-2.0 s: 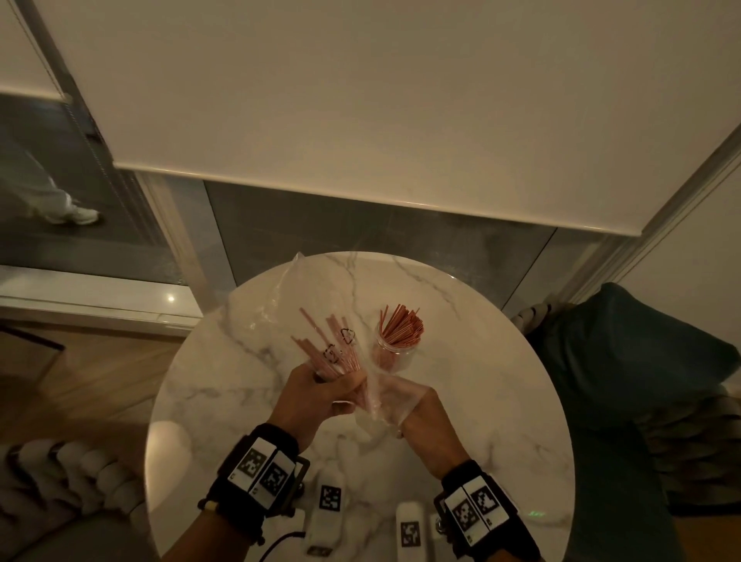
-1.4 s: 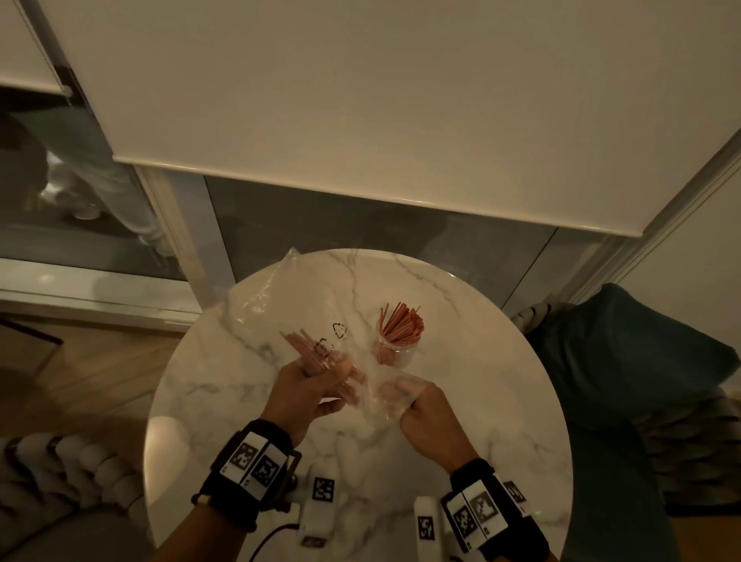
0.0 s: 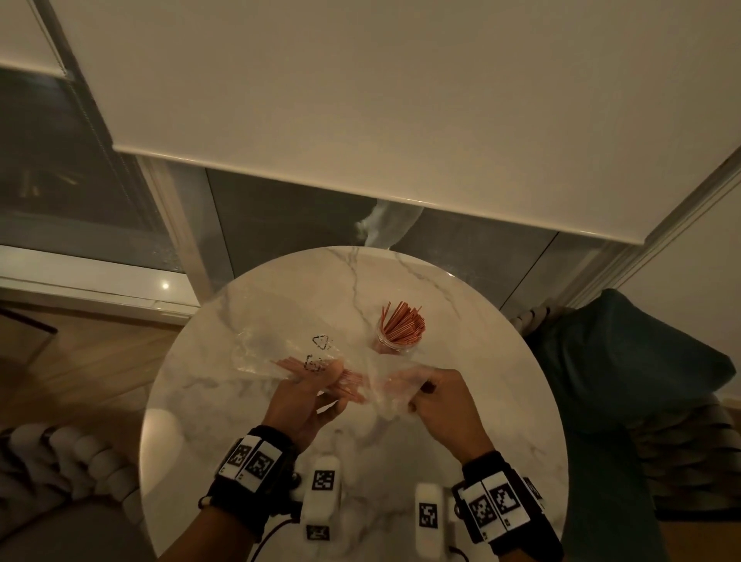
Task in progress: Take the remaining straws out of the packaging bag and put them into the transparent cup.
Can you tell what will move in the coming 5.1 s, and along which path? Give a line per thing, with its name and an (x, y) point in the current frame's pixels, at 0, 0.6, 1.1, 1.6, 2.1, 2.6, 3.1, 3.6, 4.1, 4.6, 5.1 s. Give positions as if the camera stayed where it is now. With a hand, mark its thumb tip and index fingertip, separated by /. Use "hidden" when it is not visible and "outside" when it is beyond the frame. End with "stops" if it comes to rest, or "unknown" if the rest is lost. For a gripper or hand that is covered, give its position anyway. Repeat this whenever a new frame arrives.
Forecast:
clear plastic packaging bag: (320, 353) (252, 357) (261, 341) (260, 332) (308, 329) (338, 337) (342, 349) (331, 342) (334, 345) (331, 338) (274, 332)
small bunch of red straws: (368, 382) (418, 341) (388, 326) hidden hidden hidden hidden hidden hidden hidden hidden
small bunch of red straws: hidden hidden hidden hidden hidden hidden hidden hidden hidden (380, 355) (437, 306)
thin bunch of red straws: hidden hidden hidden hidden hidden hidden hidden hidden hidden (335, 364) (278, 351)
left hand: (343, 365)/(343, 367) (279, 363)/(280, 365) (288, 342)/(289, 346) (285, 333)/(285, 337) (329, 339)/(330, 341) (358, 357)/(362, 358) (358, 374)/(361, 372) (345, 355)/(345, 358) (354, 360)/(356, 363) (346, 349)/(348, 349) (289, 336)/(293, 336)
right hand: (395, 387)/(387, 380) (445, 342)/(438, 334) (388, 320)/(394, 320) (400, 303)/(394, 305) (370, 349)/(367, 337) (379, 387)/(373, 380) (386, 394)/(374, 381) (387, 387)/(380, 372) (385, 369)/(372, 369) (406, 362)/(398, 351) (463, 299)/(462, 298)

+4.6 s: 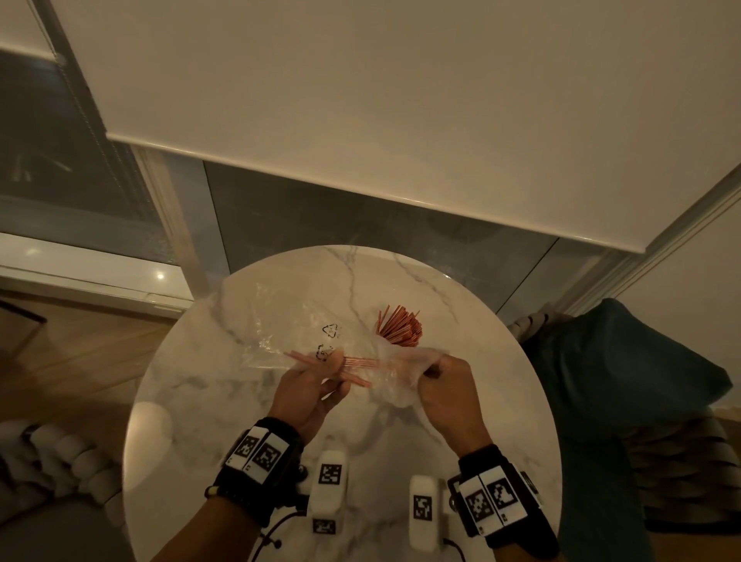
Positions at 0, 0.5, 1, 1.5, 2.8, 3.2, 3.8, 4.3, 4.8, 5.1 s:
clear plastic packaging bag: (326, 343) (268, 334) (255, 331) (272, 326) (328, 334) (367, 308) (357, 297) (357, 313) (344, 319) (350, 320)
small bunch of red straws: (376, 363) (437, 313) (394, 324) hidden hidden hidden hidden hidden hidden hidden
thin bunch of red straws: (330, 370) (272, 354) (257, 355) (273, 348) (310, 364) (339, 319) (373, 366) (383, 363) (380, 381) (390, 385)
left hand: (341, 354)/(343, 355) (283, 338)/(287, 340) (269, 336)/(272, 338) (285, 331)/(287, 333) (258, 304)/(305, 303) (321, 311)/(334, 309) (362, 339)/(369, 330) (378, 353)/(382, 351) (354, 344)/(369, 358) (367, 358)/(375, 364)
right hand: (403, 370)/(395, 359) (463, 308)/(462, 306) (407, 310)/(404, 309) (362, 358)/(360, 362) (381, 412)/(381, 365) (382, 409)/(418, 349) (394, 405)/(388, 382) (398, 395)/(387, 372) (389, 391)/(378, 377) (388, 389)/(378, 385)

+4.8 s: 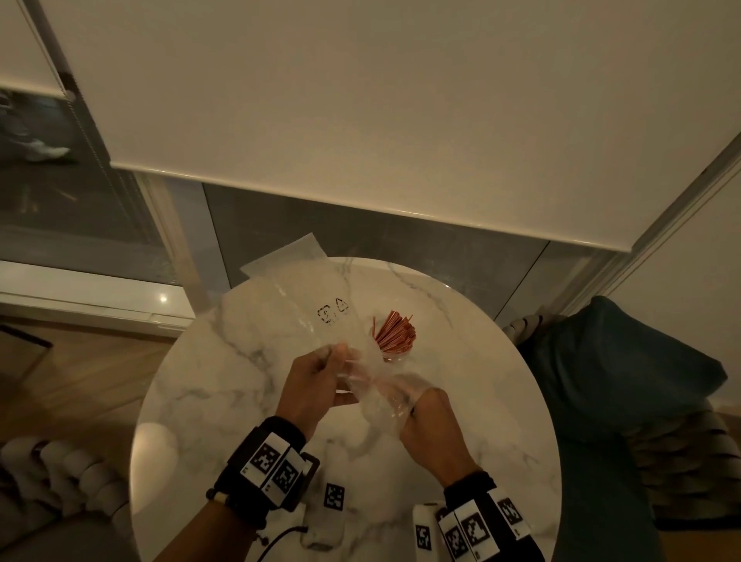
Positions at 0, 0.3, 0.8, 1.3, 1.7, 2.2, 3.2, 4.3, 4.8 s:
clear plastic packaging bag: (336, 322) (341, 323) (280, 342) (260, 344) (270, 337) (305, 326) (353, 361) (362, 374) (350, 401)
thin bunch of red straws: (373, 380) (382, 383) (379, 377) (394, 332) hidden hidden hidden hidden hidden
left hand: (346, 345)/(362, 358) (359, 358)/(367, 364) (303, 354)/(312, 357) (280, 372)/(279, 366) (284, 359)/(286, 360) (294, 354)/(299, 355) (328, 376)/(330, 342) (338, 382)/(342, 351) (307, 352)/(329, 370)
right hand: (382, 389)/(371, 377) (380, 387)/(371, 383) (407, 380)/(404, 377) (406, 320)/(404, 324) (382, 315)/(385, 320) (356, 402)/(356, 405) (378, 383)/(381, 348) (384, 376)/(379, 359) (391, 397)/(377, 400)

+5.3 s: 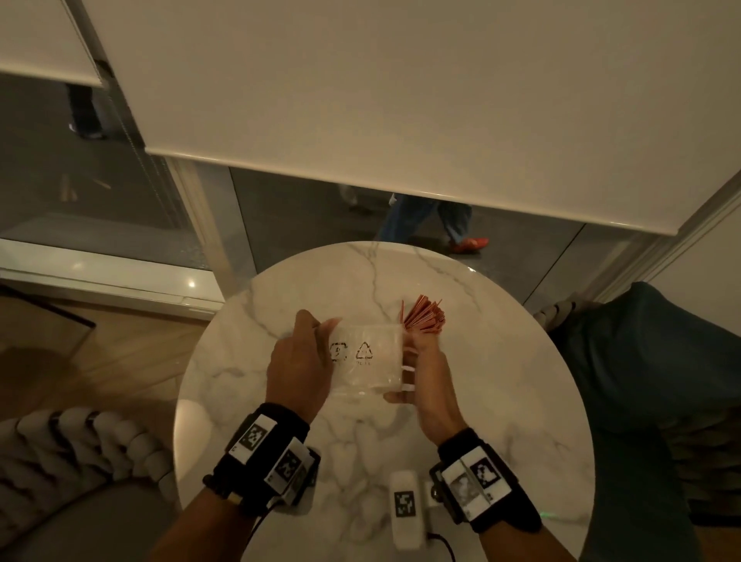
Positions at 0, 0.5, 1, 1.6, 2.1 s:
clear plastic packaging bag: (365, 358) (361, 365) (354, 373) (332, 353) (349, 344)
left hand: (332, 321)/(321, 336) (330, 322)/(325, 347) (319, 326)/(309, 368) (312, 325)/(298, 334) (337, 355)/(336, 329)
right hand: (415, 327)/(389, 336) (399, 328)/(386, 350) (385, 331)/(383, 360) (356, 369)/(365, 359) (368, 351)/(379, 346)

